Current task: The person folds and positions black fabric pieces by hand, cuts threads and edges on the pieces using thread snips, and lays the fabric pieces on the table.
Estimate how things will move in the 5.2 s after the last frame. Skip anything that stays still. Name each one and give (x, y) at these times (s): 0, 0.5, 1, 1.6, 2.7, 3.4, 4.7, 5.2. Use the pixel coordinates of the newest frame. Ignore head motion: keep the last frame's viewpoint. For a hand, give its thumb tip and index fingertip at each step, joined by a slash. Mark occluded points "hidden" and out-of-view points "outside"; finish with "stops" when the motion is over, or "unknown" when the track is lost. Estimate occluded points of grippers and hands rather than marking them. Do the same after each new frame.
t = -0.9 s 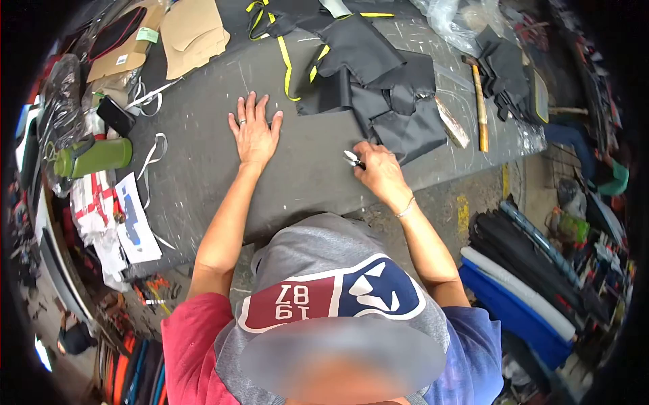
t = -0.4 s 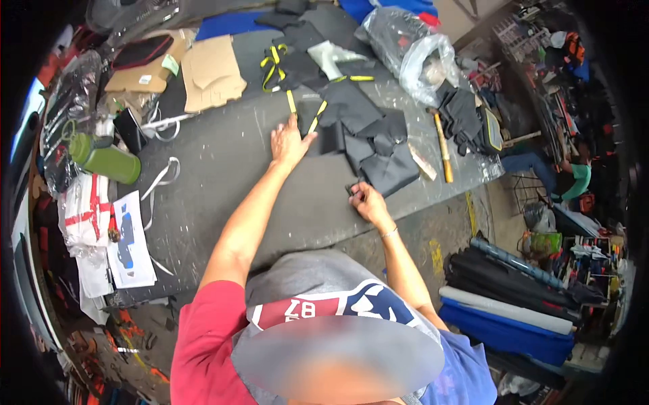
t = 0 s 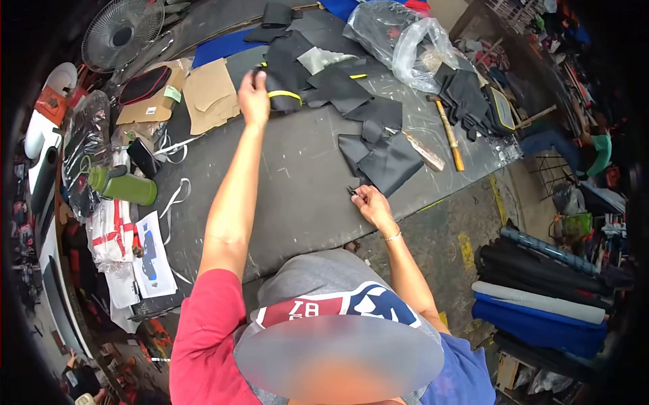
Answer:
black thread snips: (353, 191) (348, 196) (345, 209) (340, 226) (328, 215) (336, 200) (361, 181) (335, 219)
black fabric piece: (283, 85) (308, 152) (323, 178) (317, 183) (314, 192) (327, 194) (303, 193) (300, 191)
yellow measuring tape: (283, 94) (257, 139) stops
left hand: (263, 70)/(257, 70) (302, 187)/(316, 172) (306, 212)/(326, 222) (310, 181)/(314, 181) (311, 190)/(311, 190) (310, 207)/(315, 194) (309, 191)/(305, 182) (314, 194)/(311, 190)
right hand: (354, 199)/(358, 193) (336, 190)/(339, 195) (332, 185)/(339, 191) (334, 211)/(329, 218) (328, 204)/(320, 219) (309, 210)/(330, 194) (350, 182)/(346, 182) (335, 207)/(324, 225)

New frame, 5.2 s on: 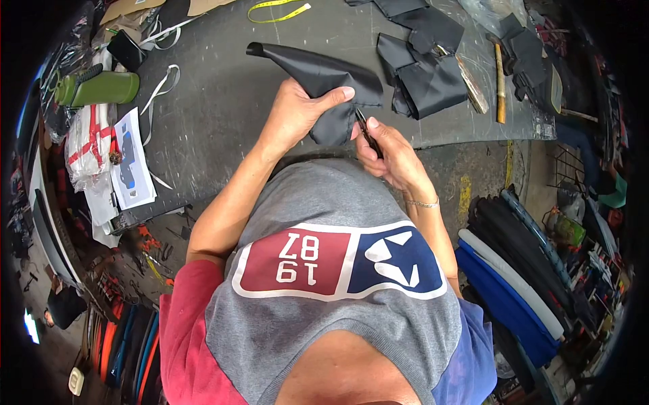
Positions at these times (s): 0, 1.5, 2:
left hand: (348, 93)/(344, 86) (345, 94)/(340, 82) (343, 98)/(339, 75)
right hand: (373, 116)/(352, 137) (367, 116)/(355, 142) (360, 119)/(353, 148)

